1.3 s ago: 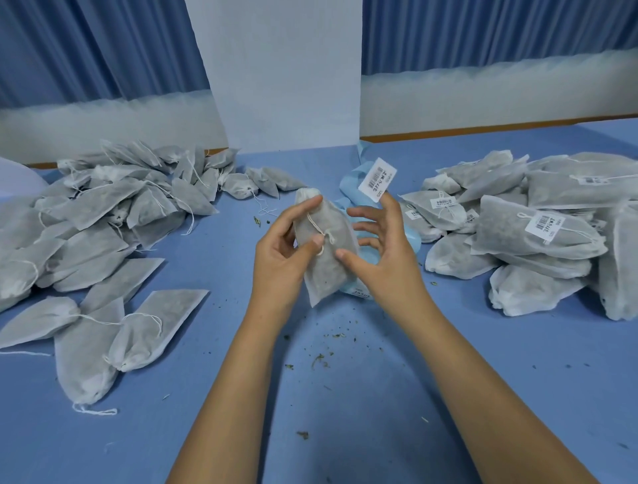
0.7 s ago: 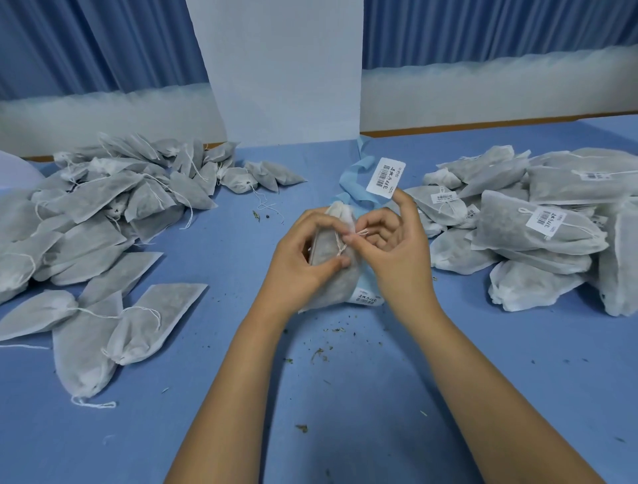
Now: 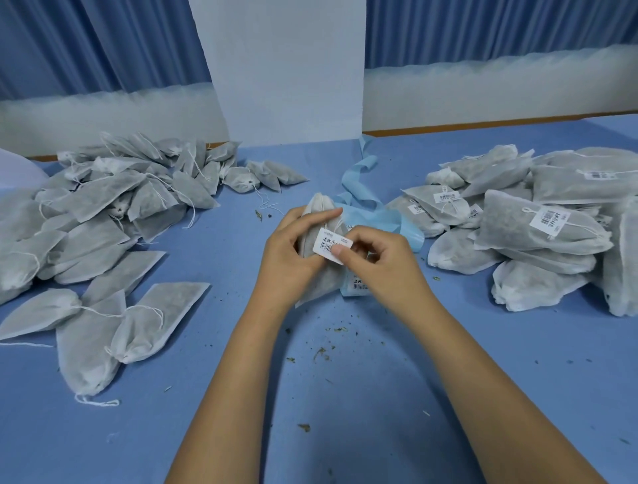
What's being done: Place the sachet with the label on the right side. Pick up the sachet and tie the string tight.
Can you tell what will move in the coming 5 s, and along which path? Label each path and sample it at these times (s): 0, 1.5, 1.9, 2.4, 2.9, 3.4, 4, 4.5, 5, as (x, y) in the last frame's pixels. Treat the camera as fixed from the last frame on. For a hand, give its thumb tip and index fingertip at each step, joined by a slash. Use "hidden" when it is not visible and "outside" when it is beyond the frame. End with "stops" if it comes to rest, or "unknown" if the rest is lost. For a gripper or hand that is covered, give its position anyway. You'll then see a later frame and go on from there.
white drawstring sachet: (319, 250) (331, 249) (370, 210) (517, 154) (554, 154) stops
white drawstring sachet: (157, 320) (157, 320) (157, 320) (157, 320) (157, 320) (143, 324) (293, 230) (241, 239) (273, 275)
white barcode label: (332, 245) (331, 233) (386, 184) (574, 124) hidden hidden hidden hidden hidden
left hand: (334, 250)/(342, 211) (342, 240)/(334, 198) (383, 174)/(385, 143) (509, 188)/(474, 129) (431, 223)/(447, 214) (191, 300)/(184, 283) (284, 194)/(273, 192) (216, 224)/(208, 228) (348, 254)/(353, 274)
right hand: (330, 246)/(338, 257) (343, 236)/(346, 228) (391, 229)/(394, 209) (559, 177)/(544, 179) (416, 237)/(400, 223) (279, 304)/(264, 302) (276, 264)/(285, 246) (316, 267)/(308, 276) (359, 238)/(353, 241)

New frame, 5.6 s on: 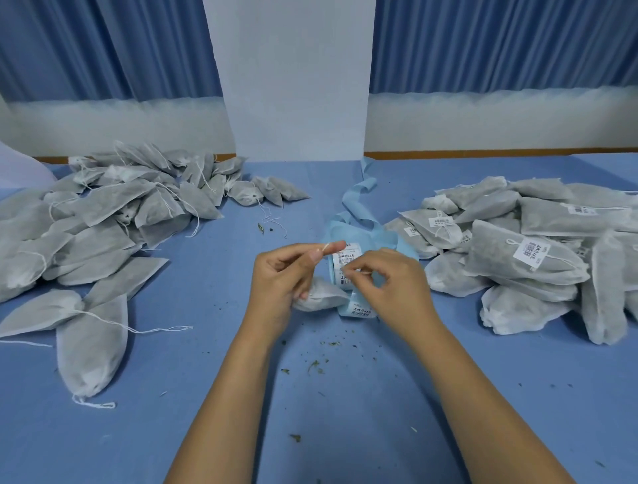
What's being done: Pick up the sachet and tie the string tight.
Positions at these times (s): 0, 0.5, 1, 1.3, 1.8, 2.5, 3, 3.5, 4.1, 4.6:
white drawstring sachet: (319, 294) (322, 287) (327, 300) (329, 302) (325, 302) (300, 281) (298, 273) (301, 275) (307, 285) (339, 258)
left hand: (321, 249)/(334, 249) (349, 282)/(357, 282) (333, 259)/(339, 262) (333, 262)/(340, 266) (342, 266)/(351, 264) (287, 241)/(295, 228) (273, 230)/(272, 206) (269, 237)/(273, 216) (273, 232)/(275, 219) (357, 262)/(338, 232)
right hand: (349, 270)/(347, 273) (359, 252)/(357, 258) (341, 269)/(341, 273) (338, 262)/(345, 262) (359, 259)/(357, 267) (367, 252)/(362, 259) (327, 279)/(327, 284) (330, 278)/(331, 282) (321, 287)/(324, 292) (349, 263)/(350, 264)

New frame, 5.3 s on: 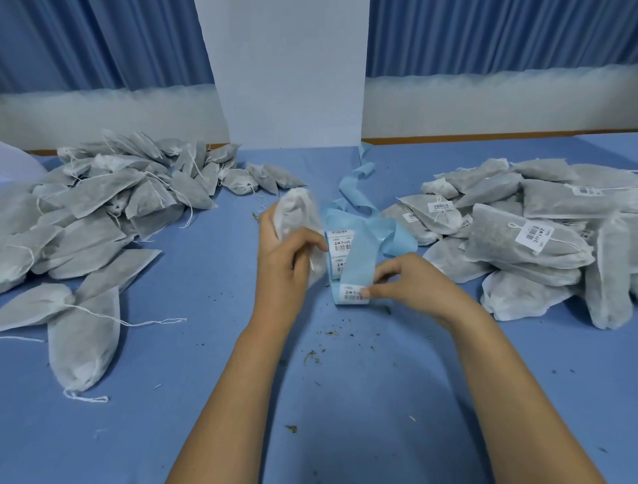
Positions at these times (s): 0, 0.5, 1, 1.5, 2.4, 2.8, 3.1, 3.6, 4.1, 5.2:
white drawstring sachet: (299, 230) (331, 243) (327, 243) (325, 245) (323, 239) (334, 243) (309, 236) (309, 233) (300, 242) (309, 265)
label roll with blue backing strip: (351, 263) (352, 264) (349, 264) (345, 267) (346, 267) (347, 270) (346, 265) (348, 265) (354, 251) (354, 251)
white barcode label: (352, 293) (348, 259) (344, 259) (348, 261) (353, 248) (356, 251) (369, 252) (348, 256) (381, 239) (333, 232)
left hand: (299, 244)/(323, 245) (350, 265)/(354, 251) (344, 261)/(346, 254) (332, 254)/(334, 258) (337, 244)/(341, 245) (345, 254)/(350, 249) (331, 251)/(331, 237) (336, 247)/(330, 231) (318, 237)/(319, 221) (310, 238)/(303, 232)
right hand: (356, 297)/(364, 297) (352, 269)/(351, 257) (351, 269)/(354, 259) (349, 268)/(353, 262) (358, 237)/(348, 260) (355, 250)/(352, 263) (373, 255)/(378, 261) (352, 246)/(353, 293) (392, 230)/(389, 247) (316, 282)/(335, 258)

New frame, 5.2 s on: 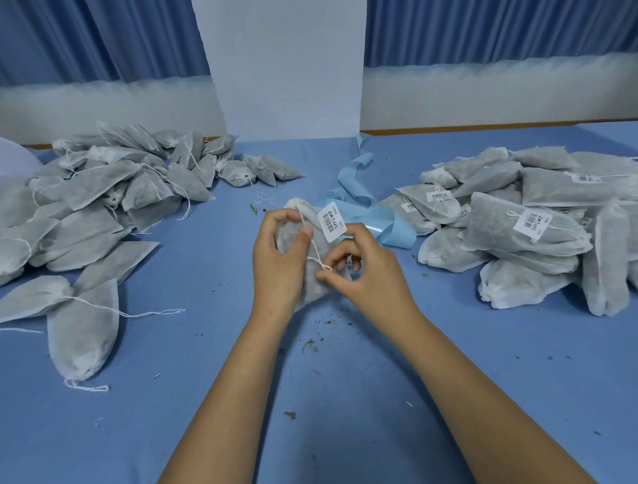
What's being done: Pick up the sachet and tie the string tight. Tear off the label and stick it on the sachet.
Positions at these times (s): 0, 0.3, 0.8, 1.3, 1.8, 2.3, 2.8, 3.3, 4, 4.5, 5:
white drawstring sachet: (307, 254) (311, 255) (319, 260) (323, 257) (327, 238) (379, 199) (526, 176) stops
white drawstring sachet: (83, 330) (83, 330) (83, 330) (83, 330) (83, 330) (83, 330) (83, 330) (83, 330) (109, 290) (275, 261) (302, 248)
white barcode label: (331, 222) (330, 257) (328, 266) (328, 268) (330, 245) (382, 212) (538, 169) stops
left hand: (307, 228)/(301, 221) (311, 231)/(299, 213) (324, 237)/(313, 217) (325, 235)/(318, 212) (326, 229)/(319, 194) (376, 192)/(376, 168) (477, 218)/(465, 181) (313, 242)/(332, 237) (119, 300)/(98, 278) (273, 272)/(295, 250) (296, 243)/(306, 254)
right hand: (314, 272)/(332, 247) (334, 249)/(345, 270) (328, 260)/(349, 274) (323, 254)/(343, 245) (334, 251)/(340, 252) (384, 232)/(384, 227) (495, 206)/(487, 205) (311, 246)/(299, 247) (145, 328)/(134, 345) (277, 265)/(277, 273) (335, 264)/(328, 258)

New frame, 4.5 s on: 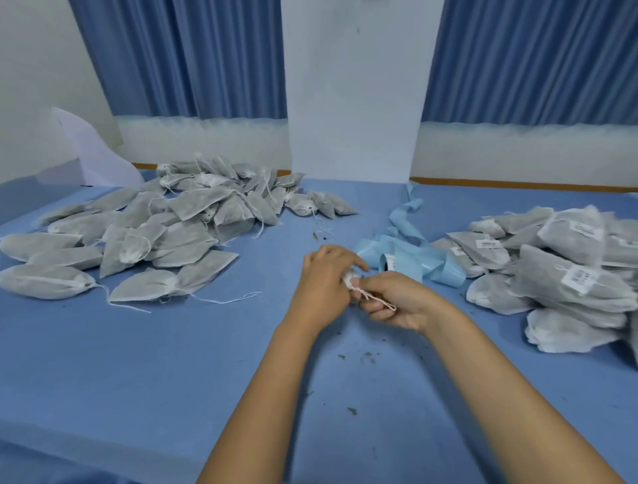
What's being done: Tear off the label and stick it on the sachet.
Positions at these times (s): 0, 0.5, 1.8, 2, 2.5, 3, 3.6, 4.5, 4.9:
white drawstring sachet: (348, 279) (370, 272) (367, 287) (362, 287) (355, 318) (371, 299) (377, 302) (363, 315) (370, 324)
left hand: (344, 289)/(364, 273) (364, 267)/(370, 278) (389, 286)/(393, 291) (389, 281)/(392, 289) (391, 283)/(396, 280) (390, 270)/(394, 272) (393, 273)/(399, 280) (372, 282)/(386, 239) (376, 292)/(373, 294)
right hand: (349, 283)/(350, 289) (396, 289)/(391, 283) (441, 266)/(437, 268) (460, 265)/(454, 264) (413, 272)/(414, 279) (396, 287)/(402, 292) (401, 271)/(405, 273) (432, 267)/(431, 269) (465, 253)/(462, 252)

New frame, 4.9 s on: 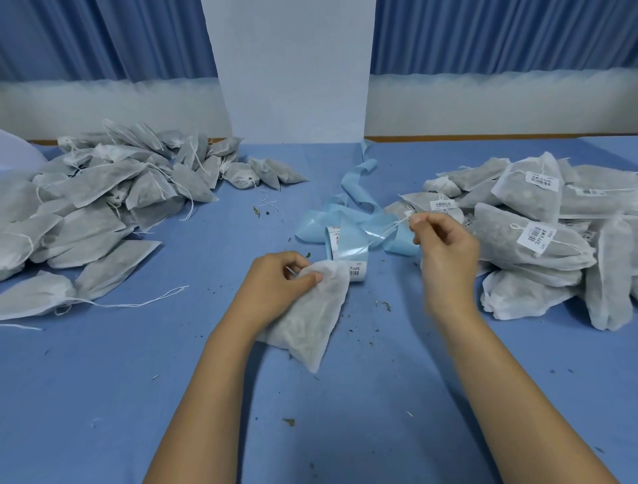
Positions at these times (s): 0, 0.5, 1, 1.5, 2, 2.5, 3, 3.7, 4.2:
white drawstring sachet: (309, 314) (313, 280) (311, 264) (289, 252) (341, 244) (328, 240) (312, 231) (308, 243) (312, 256)
label roll with blue backing strip: (347, 252) (347, 252) (347, 252) (347, 252) (355, 258) (352, 247) (347, 255) (354, 268) (354, 268)
white barcode label: (355, 270) (355, 270) (355, 270) (355, 270) (352, 263) (345, 260) (345, 248) (373, 238) (349, 250)
left hand: (318, 274)/(314, 277) (302, 235)/(305, 253) (303, 246)/(300, 224) (295, 250)/(303, 237) (346, 265)/(354, 243) (341, 256)/(344, 255) (335, 239)/(333, 226) (314, 245)/(325, 222) (300, 237)/(328, 224)
right hand: (413, 219)/(409, 220) (323, 288)/(325, 290) (324, 281)/(328, 285) (361, 256)/(369, 242) (355, 260)/(353, 265) (345, 260)/(344, 261) (352, 236)/(345, 259) (387, 228)/(390, 243) (359, 239)/(362, 250)

